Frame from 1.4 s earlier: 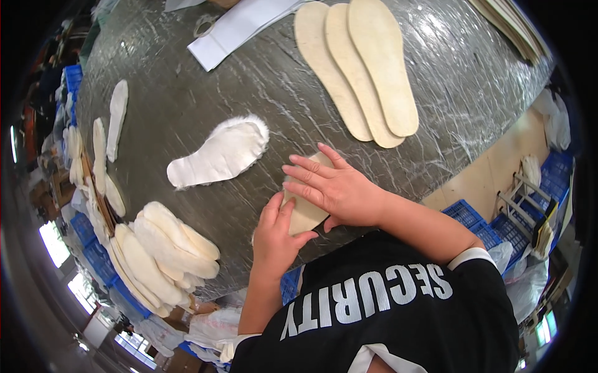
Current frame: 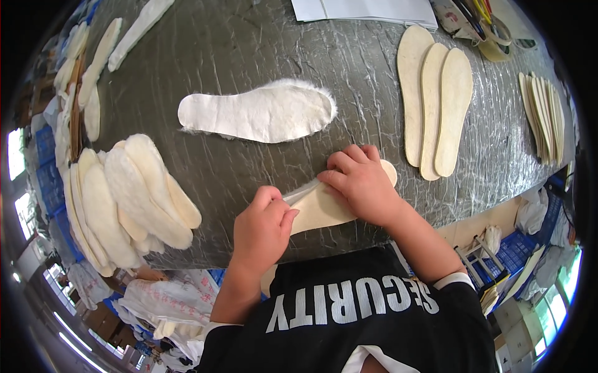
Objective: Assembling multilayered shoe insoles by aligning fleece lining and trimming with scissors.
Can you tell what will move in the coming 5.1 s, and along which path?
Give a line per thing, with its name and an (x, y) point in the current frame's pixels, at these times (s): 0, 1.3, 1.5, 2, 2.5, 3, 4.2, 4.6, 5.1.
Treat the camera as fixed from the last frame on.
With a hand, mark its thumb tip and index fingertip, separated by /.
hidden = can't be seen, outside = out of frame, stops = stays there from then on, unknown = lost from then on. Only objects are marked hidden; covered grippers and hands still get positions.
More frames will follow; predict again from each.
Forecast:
beige insole with fleece layer: (322, 203) (325, 202) (327, 201) (324, 201) (323, 199) (336, 192) (345, 285) (353, 296) (361, 316)
left hand: (291, 212)/(283, 211) (282, 221)/(278, 216) (281, 217)/(277, 213) (281, 213)/(276, 209) (272, 210)/(268, 215) (270, 213)/(267, 208) (324, 278)/(319, 275) (331, 296)/(337, 296) (339, 313)/(340, 316)
right hand: (330, 197)/(323, 179) (349, 172)/(345, 163) (348, 171)/(346, 164) (338, 219)/(328, 174) (339, 220)/(323, 177) (295, 209)/(282, 180) (358, 281)/(353, 291) (364, 292)/(362, 298) (369, 311)/(369, 314)

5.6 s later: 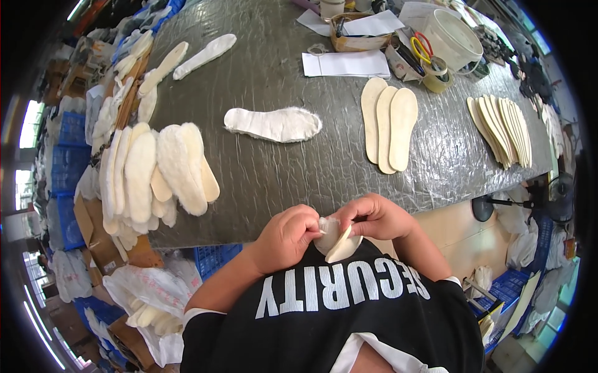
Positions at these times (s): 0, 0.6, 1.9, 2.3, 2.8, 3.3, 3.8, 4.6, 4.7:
beige insole with fleece layer: (337, 240) (341, 227) (368, 234) (381, 232) (390, 227) (392, 247) (380, 235) (436, 246) (433, 255)
left hand: (318, 234)/(313, 231) (295, 214)/(295, 210) (359, 227)/(357, 219) (371, 225)/(375, 219) (384, 227)/(386, 225) (388, 238)/(390, 236) (374, 227)/(374, 226) (407, 66)/(409, 64) (409, 53)/(411, 53)
right hand: (344, 238)/(342, 232) (345, 223)/(343, 215) (372, 221)/(375, 216) (387, 227)/(394, 218) (396, 217)/(393, 218) (395, 234)/(393, 232) (382, 230)/(376, 226) (444, 244)/(443, 244) (442, 254)/(442, 253)

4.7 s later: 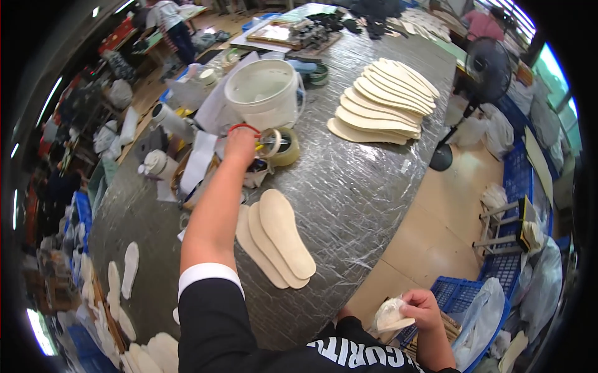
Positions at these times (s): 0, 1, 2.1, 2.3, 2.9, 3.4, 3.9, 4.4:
beige insole with fleece layer: (392, 317) (350, 313) outside outside (353, 369) outside outside outside
red and yellow handled scissors: (247, 133) (273, 319) (293, 364) (298, 364) (293, 363) (288, 362) (296, 363) (298, 361)
left hand: (247, 145)/(249, 142) (265, 316)/(258, 297) (278, 348)/(274, 339) (284, 350)/(279, 350) (287, 364)/(280, 346) (271, 350)/(273, 332) (281, 346)/(284, 331) (282, 353)/(280, 347)
right hand: (400, 309)/(400, 307) (360, 303)/(357, 303) (357, 362)/(349, 360) (359, 366)/(351, 364) (359, 359)/(353, 355) (345, 365)/(336, 363) (347, 370)/(335, 370) (351, 369)/(339, 370)

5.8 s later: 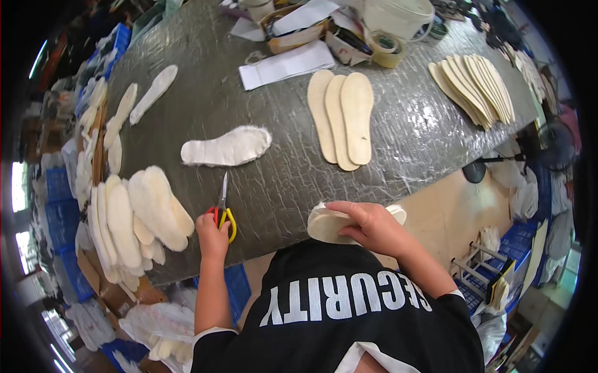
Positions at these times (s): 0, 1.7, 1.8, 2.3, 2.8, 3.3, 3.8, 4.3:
beige insole with fleece layer: (344, 224) (298, 222) (300, 224) (316, 223) (328, 206) (314, 215) (311, 199) (313, 198)
left hand: (224, 220)/(216, 217) (302, 229)/(291, 219) (306, 230)/(296, 221) (312, 228)/(305, 215) (313, 193)/(302, 163) (286, 201)/(277, 196) (258, 198)/(260, 197) (275, 206)/(272, 202)
right hand: (342, 232)/(329, 206) (300, 231)/(298, 214) (302, 227)/(305, 216) (315, 209)/(313, 212) (305, 160)/(294, 176) (310, 182)/(284, 205) (294, 205)/(302, 189) (303, 228)/(297, 192)

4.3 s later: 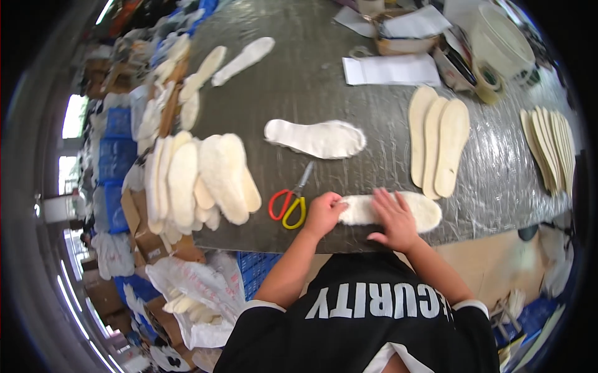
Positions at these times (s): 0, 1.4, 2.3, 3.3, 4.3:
beige insole with fleece layer: (383, 211) (197, 154) stops
red and yellow handled scissors: (295, 195) (381, 30) (381, 21) stops
beige felt insole: (451, 145) (451, 145) (444, 142) (450, 140) (506, 168)
left hand: (344, 207)/(342, 202) (373, 35)/(369, 32) (439, 166)/(438, 162) (344, 155)/(340, 142) (253, 77)/(247, 73)
right hand: (366, 238)/(371, 201) (442, 215)/(455, 205) (453, 223)/(464, 217) (442, 189)/(445, 184) (549, 193)/(549, 188)

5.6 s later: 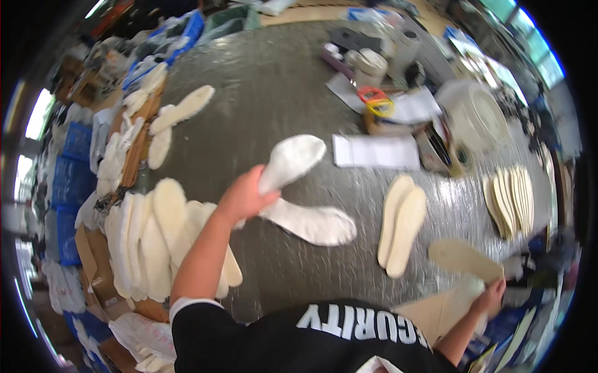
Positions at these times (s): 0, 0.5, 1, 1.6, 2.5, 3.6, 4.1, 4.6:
beige felt insole: (465, 260) (463, 289) (325, 306) (323, 284) (324, 280) (326, 278) (331, 285) (332, 287)
white fleece lining: (283, 170) (322, 267) (327, 264) (327, 264) (327, 264) (327, 264) (327, 264) (307, 286)
left hand: (275, 196)/(265, 174) (321, 283)/(314, 263) (312, 315)/(332, 272) (315, 318)/(312, 292) (314, 312)/(316, 286) (318, 308)/(320, 282) (319, 309)/(317, 283) (295, 294)/(289, 289)
right hand: (498, 278)/(498, 272) (487, 308)/(486, 300) (351, 349)/(346, 336) (359, 284)/(351, 270) (360, 286)/(350, 273) (367, 289)/(362, 274) (337, 302)/(332, 272) (347, 309)/(341, 271)

